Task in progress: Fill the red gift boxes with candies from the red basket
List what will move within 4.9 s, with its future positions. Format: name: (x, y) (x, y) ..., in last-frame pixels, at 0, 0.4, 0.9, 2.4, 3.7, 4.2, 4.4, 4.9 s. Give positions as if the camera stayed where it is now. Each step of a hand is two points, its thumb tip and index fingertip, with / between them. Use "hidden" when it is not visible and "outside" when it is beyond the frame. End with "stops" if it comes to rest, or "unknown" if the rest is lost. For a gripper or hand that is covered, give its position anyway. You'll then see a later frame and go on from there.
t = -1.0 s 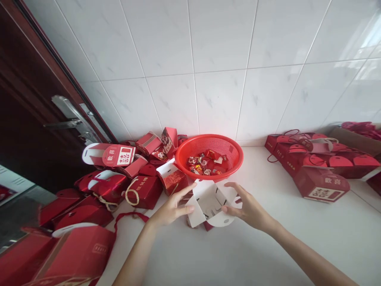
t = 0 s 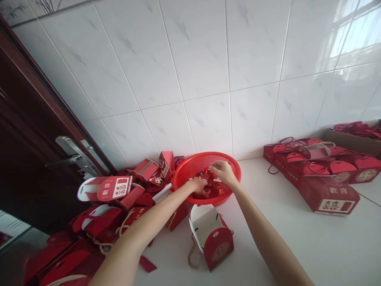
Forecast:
handful of wrapped candies: hidden (211, 172) (209, 172) (224, 164) (223, 163) stops
left hand: (206, 199)/(205, 191) (216, 175)/(212, 175) (204, 164)/(211, 169) (217, 199)/(227, 198) (199, 167)/(201, 170) (204, 187)/(207, 186) (204, 182)/(207, 181) (199, 175)/(204, 174)
right hand: (211, 168)/(210, 170) (213, 171)/(214, 167) (215, 167)/(220, 167) (226, 157)/(230, 163) (225, 157)/(227, 161) (225, 157)/(227, 160) (225, 157)/(227, 160) (228, 157)/(230, 161)

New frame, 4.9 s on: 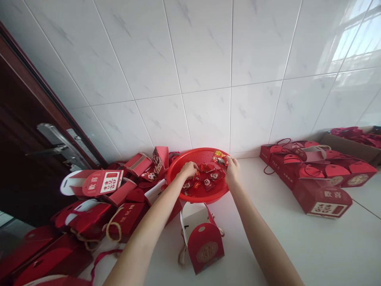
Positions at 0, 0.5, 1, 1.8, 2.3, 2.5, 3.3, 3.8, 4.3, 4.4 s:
left hand: (195, 172)/(199, 171) (199, 185)/(206, 181) (192, 184)/(195, 183) (199, 186)/(198, 182) (195, 183)/(198, 175) (195, 180)/(200, 176) (201, 190)/(202, 186) (200, 187)/(200, 186) (197, 173)/(198, 175) (198, 172)/(198, 175)
right hand: (225, 155)/(227, 159) (224, 156)/(226, 159) (225, 157)/(227, 161) (224, 156)/(225, 160) (222, 155)/(223, 158) (222, 155)/(224, 158) (223, 153)/(226, 156) (223, 152)/(229, 154) stops

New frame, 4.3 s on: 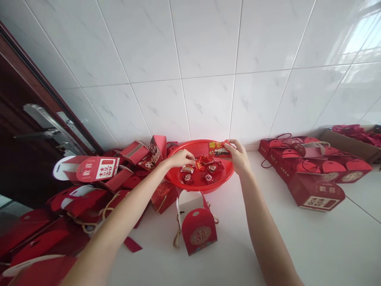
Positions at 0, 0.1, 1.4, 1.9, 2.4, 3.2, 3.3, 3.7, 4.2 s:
handful of wrapped candies: (220, 148) (220, 148) (215, 154) (213, 151) (226, 146) (228, 146) (228, 146) (223, 146) (226, 144)
left hand: (195, 164)/(195, 166) (195, 163)/(195, 166) (202, 152)/(203, 147) (208, 149)/(210, 145) (203, 154)/(206, 152) (197, 160)/(201, 154) (198, 158)/(200, 153) (205, 155)/(207, 152) (209, 146)/(210, 146)
right hand: (222, 142)/(227, 143) (222, 142)/(227, 143) (213, 148)/(214, 147) (209, 148)/(211, 148) (225, 141)/(228, 141) (229, 139)/(232, 140) (229, 139)/(232, 140) (224, 141)/(228, 141) (228, 139)/(231, 140)

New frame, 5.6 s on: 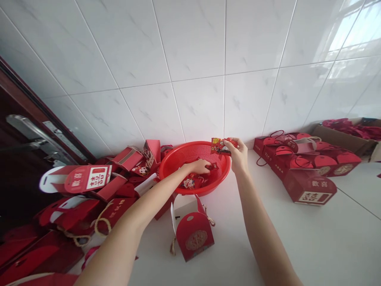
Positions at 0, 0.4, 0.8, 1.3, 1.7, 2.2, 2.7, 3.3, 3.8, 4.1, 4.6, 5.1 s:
red gift box with round gold emblem: (193, 229) (193, 229) (193, 229) (193, 229) (194, 230) (189, 240) (196, 247) (198, 245) (200, 247) (201, 249) (204, 247) (206, 244)
handful of wrapped candies: (222, 146) (222, 147) (218, 148) (206, 163) (186, 184) (189, 211) (190, 237) (195, 246) (194, 250) (195, 251) (199, 250) (201, 250)
left hand: (208, 174)/(208, 173) (203, 171)/(207, 166) (204, 166)/(204, 166) (186, 190)/(194, 177) (180, 218)/(190, 203) (168, 231)/(183, 226) (184, 262)/(188, 217) (184, 253)/(187, 217) (186, 253)/(190, 213) (186, 255)/(191, 213) (187, 260)/(190, 214) (188, 254)/(192, 213)
right hand: (224, 139)/(227, 140) (223, 140)/(227, 140) (218, 142)/(222, 143) (202, 160)/(203, 157) (184, 186)/(177, 184) (187, 209)/(183, 210) (185, 236)/(184, 240) (206, 235)/(199, 235) (215, 255)/(212, 278) (214, 261)/(201, 278) (204, 253)/(201, 252) unknown

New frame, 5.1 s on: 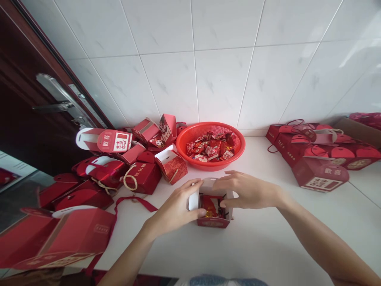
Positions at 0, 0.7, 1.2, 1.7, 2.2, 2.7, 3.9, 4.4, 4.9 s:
red gift box with round gold emblem: (214, 207) (215, 206) (216, 204) (219, 202) (219, 204) (233, 192) outside outside (369, 168)
left hand: (202, 209)/(206, 180) (215, 205)/(213, 200) (212, 199)/(209, 180) (214, 196)/(211, 180) (207, 185)/(211, 181) (220, 160)/(227, 149) (211, 192)/(215, 190) (212, 196)/(215, 195) (213, 196)/(217, 196)

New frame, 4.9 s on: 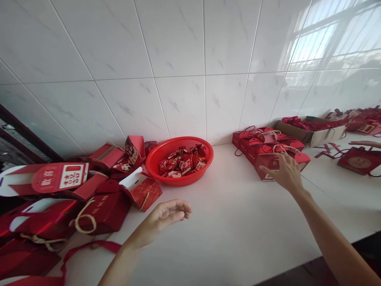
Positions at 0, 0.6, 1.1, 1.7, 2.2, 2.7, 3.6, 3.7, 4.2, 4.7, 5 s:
dark red gift box with gold lettering and rope handles: (103, 213) (103, 213) (107, 218) (104, 233) (180, 218) (173, 205) (178, 209) (178, 208) (186, 209) (193, 211) (192, 210)
left hand: (186, 212)/(191, 211) (165, 208)/(169, 204) (115, 187)/(120, 182) (102, 242)/(98, 206) (170, 239)/(187, 237) (172, 223)/(177, 212) (154, 206)/(170, 197) (157, 206)/(173, 200) (178, 198)/(178, 209) (184, 220)/(190, 213) (181, 197)/(189, 199)
right hand: (263, 162)/(272, 154) (260, 164)/(264, 154) (200, 180)/(194, 178) (172, 188)/(170, 190) (174, 204)/(170, 191) (195, 197)/(185, 200) unknown

